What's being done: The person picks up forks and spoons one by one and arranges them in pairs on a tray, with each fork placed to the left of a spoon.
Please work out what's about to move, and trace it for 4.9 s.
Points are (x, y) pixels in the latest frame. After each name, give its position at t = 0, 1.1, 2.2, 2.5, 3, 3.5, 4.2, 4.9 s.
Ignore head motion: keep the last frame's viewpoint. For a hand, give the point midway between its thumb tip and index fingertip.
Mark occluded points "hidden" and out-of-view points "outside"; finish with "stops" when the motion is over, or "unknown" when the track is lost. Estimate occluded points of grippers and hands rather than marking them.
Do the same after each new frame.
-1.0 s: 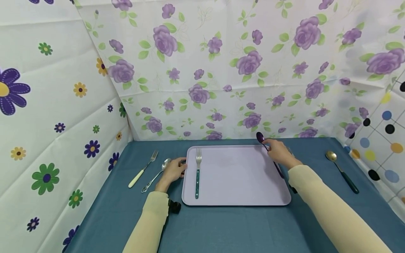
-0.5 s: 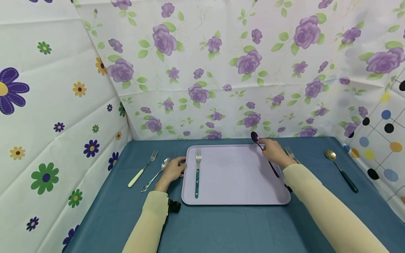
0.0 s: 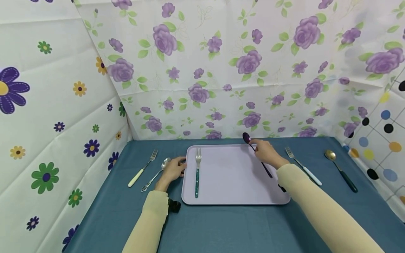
purple metallic spoon: (258, 156) (243, 160) (229, 165) (225, 167) (219, 168) (215, 171) (209, 174) (208, 174)
right hand: (250, 147) (235, 151) (222, 156) (218, 158) (212, 159) (209, 162) (206, 169) (204, 167)

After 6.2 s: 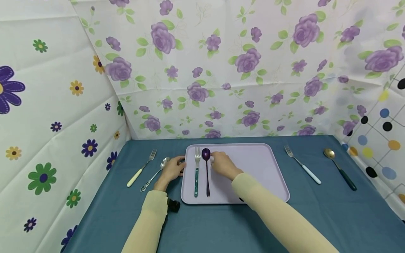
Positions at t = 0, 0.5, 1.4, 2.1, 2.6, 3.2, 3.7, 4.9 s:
right hand: (209, 157) (219, 154) (247, 147) (273, 145) (285, 147) (290, 152) (292, 157) (293, 160)

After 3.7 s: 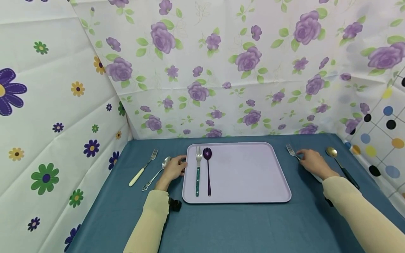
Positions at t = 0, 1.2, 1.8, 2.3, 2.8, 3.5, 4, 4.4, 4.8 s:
fork with light blue handle: (304, 164) (304, 164) (302, 163) (297, 160) (288, 159) (276, 160) (267, 161) (261, 162) (254, 162)
right hand: (294, 156) (295, 159) (294, 155) (288, 154) (280, 154) (268, 153) (259, 154) (254, 155) (247, 157)

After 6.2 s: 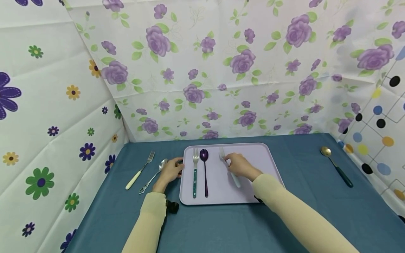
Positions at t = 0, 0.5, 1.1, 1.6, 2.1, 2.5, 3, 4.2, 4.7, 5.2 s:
fork with light blue handle: (230, 169) (225, 171) (222, 171) stops
right hand: (225, 163) (222, 165) (221, 170) (219, 172) (219, 172) (219, 172) (218, 169) (246, 153) (257, 151) (273, 151)

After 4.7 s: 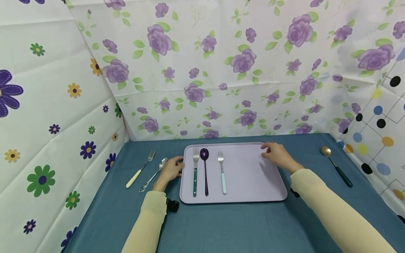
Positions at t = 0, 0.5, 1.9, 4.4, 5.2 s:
gold spoon with dark green handle: (336, 166) (336, 166) (336, 166) hidden (313, 159)
right hand: (257, 150) (273, 150) (307, 156) unknown

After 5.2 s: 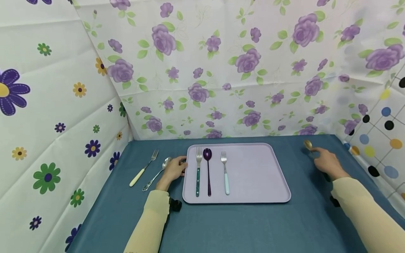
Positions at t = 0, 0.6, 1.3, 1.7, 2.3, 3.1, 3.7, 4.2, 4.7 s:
gold spoon with dark green handle: (318, 161) (308, 157) (296, 157) (290, 156) (284, 157) (271, 159) (258, 160) (248, 164) (242, 167)
right hand: (309, 154) (301, 151) (289, 151) (283, 150) (276, 151) (264, 152) (251, 154) (243, 159) (236, 161)

